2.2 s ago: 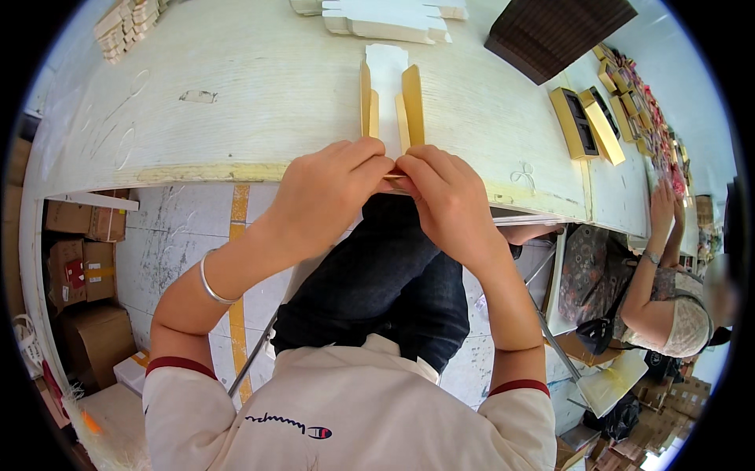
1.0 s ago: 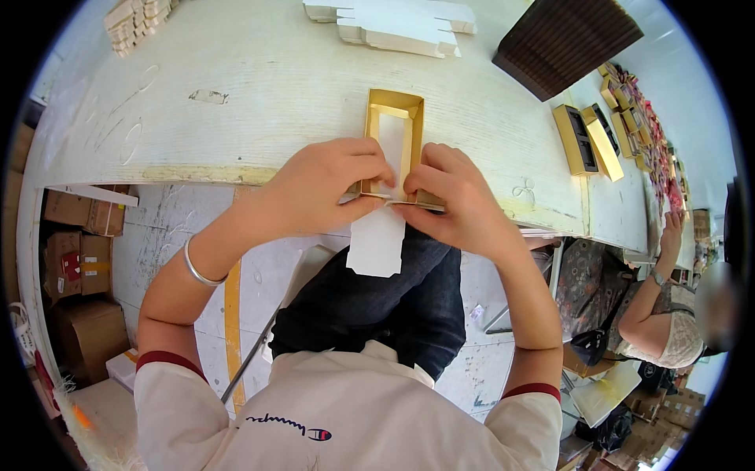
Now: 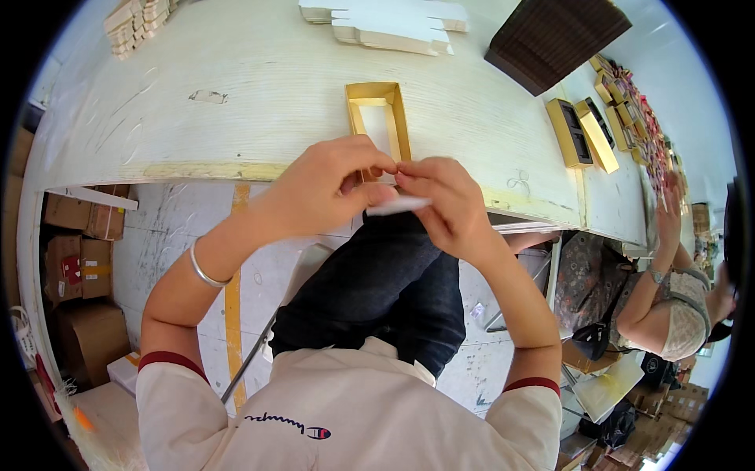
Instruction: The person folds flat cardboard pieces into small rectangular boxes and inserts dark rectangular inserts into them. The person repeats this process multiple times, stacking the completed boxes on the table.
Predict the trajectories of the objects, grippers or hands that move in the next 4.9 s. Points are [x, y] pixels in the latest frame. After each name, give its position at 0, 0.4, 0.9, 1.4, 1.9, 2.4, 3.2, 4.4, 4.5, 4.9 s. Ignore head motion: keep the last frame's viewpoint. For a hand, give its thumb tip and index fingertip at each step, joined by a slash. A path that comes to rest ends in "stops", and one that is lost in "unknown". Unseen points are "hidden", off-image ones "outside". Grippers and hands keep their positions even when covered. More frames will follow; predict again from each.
gold cardboard box: [380, 132] [379, 130] [383, 137] [373, 111] [363, 102] [352, 118] [386, 134] [430, 163] [432, 160] [421, 154]
dark brown plastic insert: hidden hidden hidden hidden hidden hidden outside [440, 151] [441, 145] [430, 140]
left hand: [387, 193]/[384, 170] [373, 171]/[378, 145] [349, 188]/[346, 177] [347, 141]/[336, 114] [342, 129]/[329, 83] [327, 149]/[319, 105] [358, 162]/[350, 117] [406, 165]/[440, 111] [396, 161]/[432, 109] [425, 182]/[444, 100]
right hand: [410, 202]/[399, 174] [396, 187]/[392, 156] [402, 188]/[385, 157] [390, 142]/[413, 125] [376, 131]/[405, 107] [366, 149]/[392, 126] [598, 19]/[602, 21] [454, 123]/[454, 117] [462, 139]/[469, 110] [458, 185]/[446, 153]

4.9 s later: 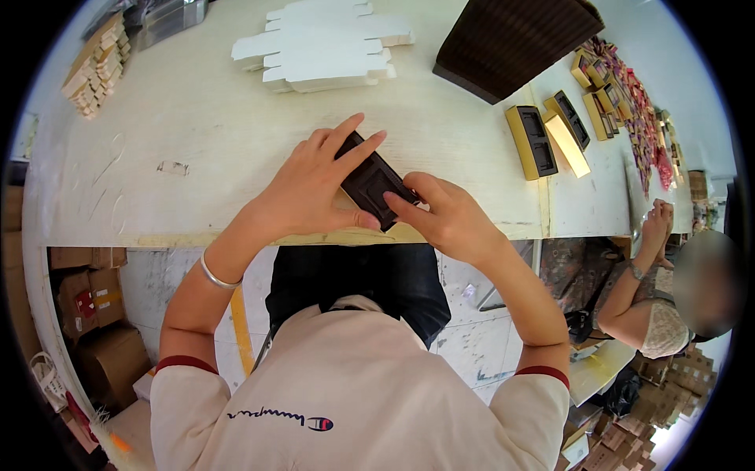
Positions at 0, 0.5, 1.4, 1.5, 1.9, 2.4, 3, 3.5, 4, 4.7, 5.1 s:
gold cardboard box: [366, 198] [350, 197] [355, 211] [364, 216] [365, 218] [378, 227] [376, 187] [550, 128] [555, 132] stops
dark brown plastic insert: [374, 183] [360, 185] [361, 185] [363, 183] [357, 182] [367, 192] [381, 172] [560, 127] [568, 135] stops
left hand: [373, 222]/[384, 138] [350, 241]/[380, 148] [378, 234]/[373, 158] [390, 229]/[375, 157] [386, 226]/[377, 155] [392, 235]/[385, 160] [389, 354]/[435, 216] unknown
right hand: [406, 220]/[389, 195] [405, 214]/[387, 194] [385, 203]/[395, 178] [393, 193]/[399, 171] [386, 200]/[398, 174] [418, 227]/[434, 193] [402, 221]/[408, 185] [550, 161]/[570, 143] [523, 205]/[542, 187] [476, 213]/[489, 194] [480, 218]/[491, 199]

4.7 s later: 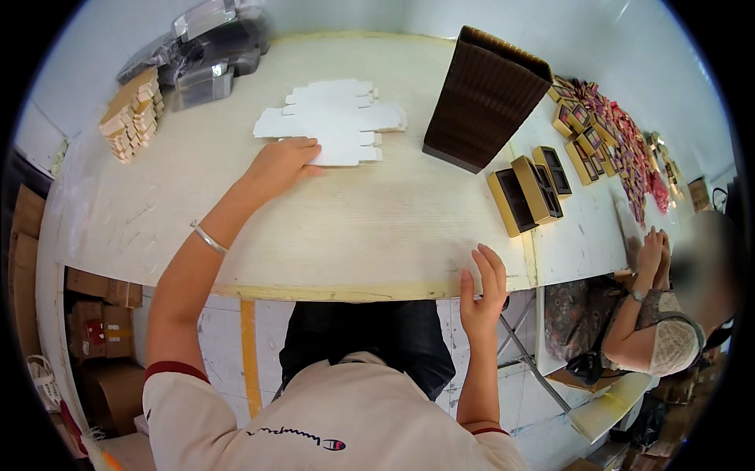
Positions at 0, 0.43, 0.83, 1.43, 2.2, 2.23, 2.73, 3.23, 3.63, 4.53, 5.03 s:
gold cardboard box: [330, 121] [331, 116] [362, 259] [356, 252] [336, 265] [334, 264] [358, 266] [365, 262] [374, 257] [371, 259] [368, 259]
left hand: [309, 162]/[315, 148] [304, 146]/[308, 145] [342, 301]/[349, 290] [345, 306]/[348, 290] [306, 259]/[316, 247] [306, 254]/[317, 242] [339, 254]/[351, 251] [354, 286]/[354, 264] [363, 288]/[361, 268] [352, 313]/[356, 297] [361, 303]/[356, 297]
right hand: [464, 271]/[473, 253] [467, 275]/[475, 257] [408, 311]/[422, 287] [376, 308]/[373, 286] [387, 301]/[375, 267] [391, 306]/[376, 277] [366, 297]/[366, 281] [366, 285]/[366, 279] [381, 295]/[374, 271] [372, 308]/[376, 304] [388, 324]/[370, 290]

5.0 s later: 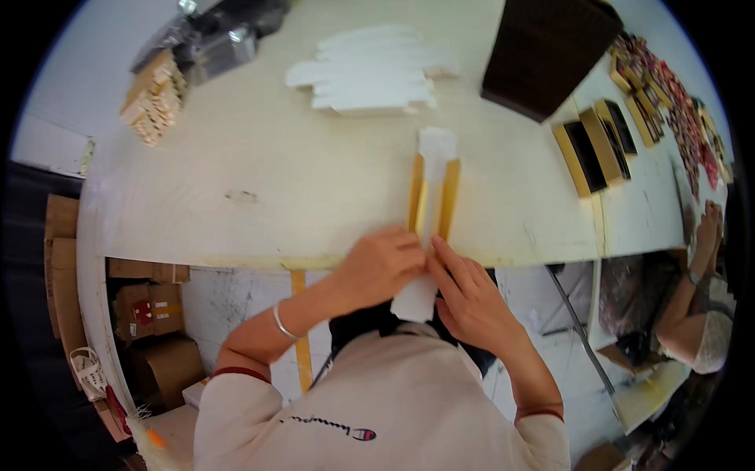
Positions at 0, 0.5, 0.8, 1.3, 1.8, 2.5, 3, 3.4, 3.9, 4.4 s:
gold cardboard box: [428, 221] [432, 207] [432, 204] [434, 222] [421, 230] [418, 214] [422, 217] [424, 209] [430, 207] [418, 223]
left hand: [421, 271]/[415, 265] [419, 259]/[421, 229] [416, 262]/[416, 250] [390, 271]/[391, 262] [402, 264]/[416, 254] [406, 269]/[416, 252] [420, 268]/[416, 258] [421, 250]/[427, 223] [410, 254]/[409, 248] [405, 246]/[429, 174]
right hand: [450, 294]/[432, 258] [430, 262]/[436, 242] [427, 269]/[430, 254] [471, 247]/[466, 225] [474, 268]/[459, 238] [431, 260]/[434, 252] [452, 288]/[433, 267] [436, 248]/[444, 236] [438, 263]/[436, 260] [452, 266]/[443, 257]

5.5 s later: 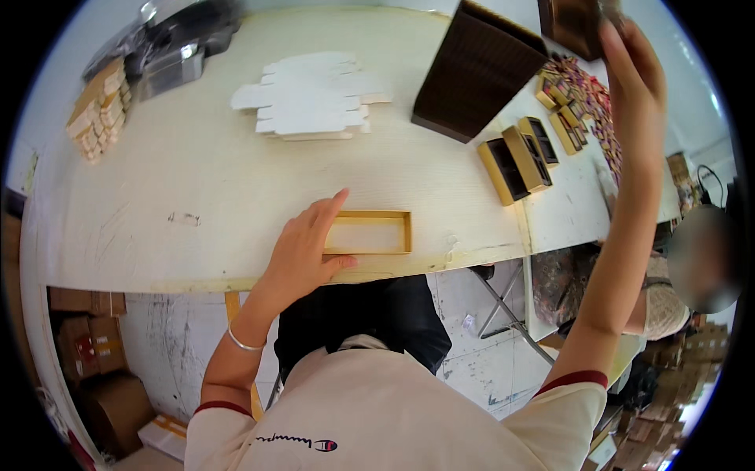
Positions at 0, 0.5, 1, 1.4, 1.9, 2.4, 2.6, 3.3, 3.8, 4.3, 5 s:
gold cardboard box: [366, 232] [391, 256] [384, 262] [375, 255] [377, 249] [373, 251] [451, 205] [540, 153] stops
dark brown plastic insert: [576, 21] [399, 240] [389, 245] [385, 242] [385, 233] [383, 233] [460, 197] [548, 150] stops
gold cardboard box: hidden hidden hidden hidden hidden hidden hidden [313, 89] [327, 88] [355, 241] [347, 231]
left hand: [353, 262]/[344, 193] [360, 270]/[358, 203] [364, 274]/[372, 217] [371, 274]/[376, 206] [369, 252]/[390, 207] [360, 265]/[382, 210] [334, 239]/[338, 183] [311, 128]/[308, 116] [283, 89]/[282, 86] [350, 291]/[353, 281] [342, 261]/[336, 251]
right hand: [591, 40]/[577, 26] [407, 213]/[407, 220] [403, 218]/[409, 218] [416, 272]/[404, 247] [400, 269]/[397, 237] [388, 271]/[393, 237] [473, 245]/[483, 215] [560, 208]/[569, 195] [530, 215]/[539, 198] [386, 295]/[384, 283] [367, 263]/[370, 256]

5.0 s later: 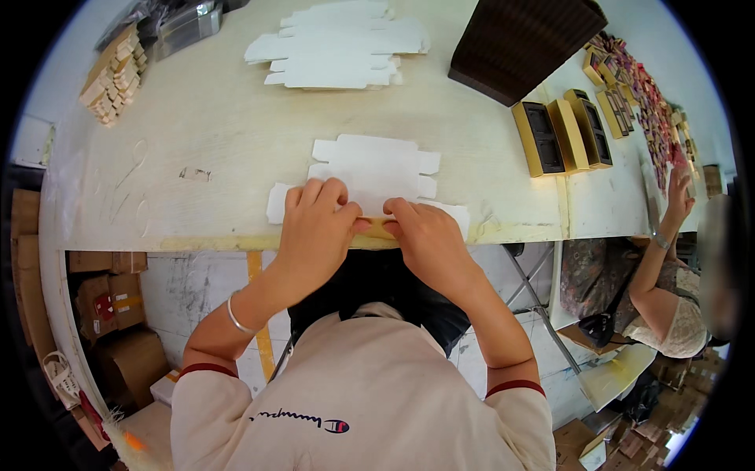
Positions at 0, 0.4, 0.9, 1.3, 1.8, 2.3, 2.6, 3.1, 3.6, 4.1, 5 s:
gold cardboard box: [369, 191] [364, 215] [377, 212] [381, 212] [381, 201] [394, 205] [389, 201] [395, 196] [398, 181] [395, 179] [357, 199]
left hand: [362, 224]/[356, 212] [330, 224]/[323, 214] [353, 195]/[367, 191] [356, 197]/[363, 198] [366, 225]/[351, 214] [359, 272]/[385, 224] [362, 256]/[367, 236] [379, 246]/[377, 238] [381, 234]/[389, 212] [379, 239]/[379, 229] [349, 254]/[345, 231]
right hand: [390, 227]/[393, 220] [409, 265]/[404, 218] [372, 247]/[380, 233] [385, 252]/[386, 243] [436, 203]/[439, 187] [391, 266]/[393, 236] [384, 258]/[391, 242] [401, 266]/[395, 239] [395, 245]/[403, 227] [392, 247]/[396, 236] [427, 228]/[401, 199]

